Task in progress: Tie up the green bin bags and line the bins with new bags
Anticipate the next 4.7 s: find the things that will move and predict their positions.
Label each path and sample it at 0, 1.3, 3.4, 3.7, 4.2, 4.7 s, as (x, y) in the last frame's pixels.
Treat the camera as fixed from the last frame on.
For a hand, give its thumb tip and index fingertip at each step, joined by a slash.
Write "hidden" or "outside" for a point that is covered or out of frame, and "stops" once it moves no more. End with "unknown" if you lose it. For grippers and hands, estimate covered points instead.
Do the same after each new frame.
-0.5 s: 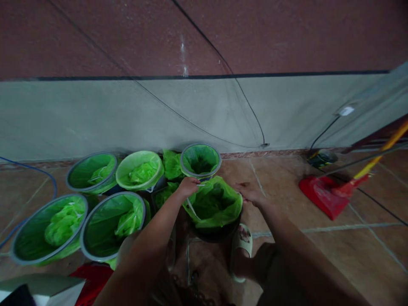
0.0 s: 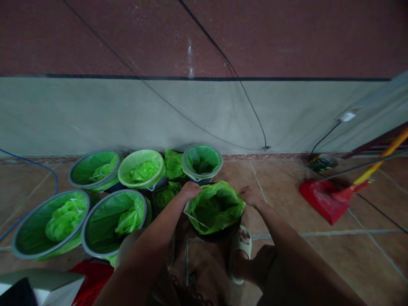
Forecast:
green drawstring bin bag: (215, 208) (213, 205) (213, 197) (214, 197) (217, 201) (215, 201)
left hand: (202, 190)/(201, 194) (197, 182)/(193, 177) (217, 226)/(219, 224) (214, 222)/(216, 220) (199, 230)/(201, 229) (196, 226)/(197, 227)
right hand: (241, 196)/(240, 199) (234, 188)/(237, 185) (230, 210)/(223, 202) (229, 219)/(226, 223) unknown

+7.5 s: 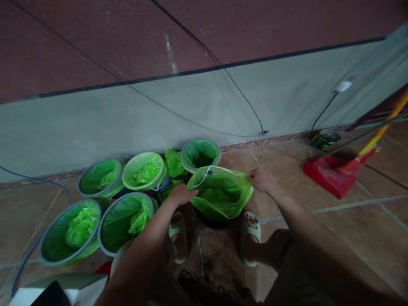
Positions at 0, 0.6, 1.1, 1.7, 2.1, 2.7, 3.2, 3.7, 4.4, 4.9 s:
left hand: (196, 192)/(188, 195) (182, 188)/(188, 185) (177, 193)/(181, 194) (187, 189)/(190, 189) (224, 194)/(226, 192) (224, 192)/(221, 193) (219, 180)/(220, 182) (216, 175)/(217, 179) (203, 158)/(206, 156) (217, 163)/(222, 165)
right hand: (248, 179)/(249, 182) (257, 181)/(256, 183) (264, 176)/(260, 175) (261, 175)/(257, 175) (261, 175)/(255, 175) (260, 173)/(255, 174) (251, 177)/(250, 168) (236, 207)/(233, 208) unknown

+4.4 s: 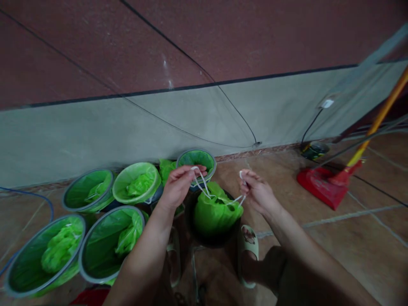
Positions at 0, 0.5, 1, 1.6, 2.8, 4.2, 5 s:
left hand: (197, 174)/(200, 171) (211, 177)/(217, 178) (219, 188)/(220, 194) (221, 192)/(223, 200) (221, 188)/(224, 189) (220, 196)/(223, 197) (213, 189)/(212, 196)

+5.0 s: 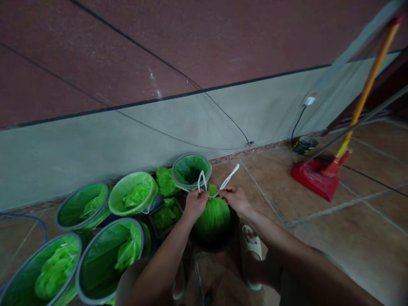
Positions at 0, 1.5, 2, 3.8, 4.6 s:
left hand: (208, 193)/(208, 200) (213, 198)/(220, 187) (211, 197)/(216, 185) (211, 202)/(213, 199) (209, 201)/(210, 204)
right hand: (217, 191)/(218, 196) (213, 190)/(215, 194) (215, 195)/(215, 203) (214, 201)/(216, 201) (217, 203)/(214, 200)

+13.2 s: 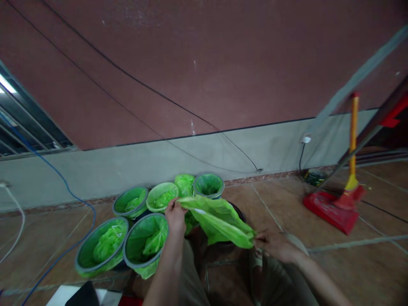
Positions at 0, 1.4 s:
green drawstring bin bag: (217, 220) (246, 157)
left hand: (180, 202)/(181, 199) (166, 192)/(158, 176)
right hand: (254, 238)/(258, 248) (307, 185)/(288, 176)

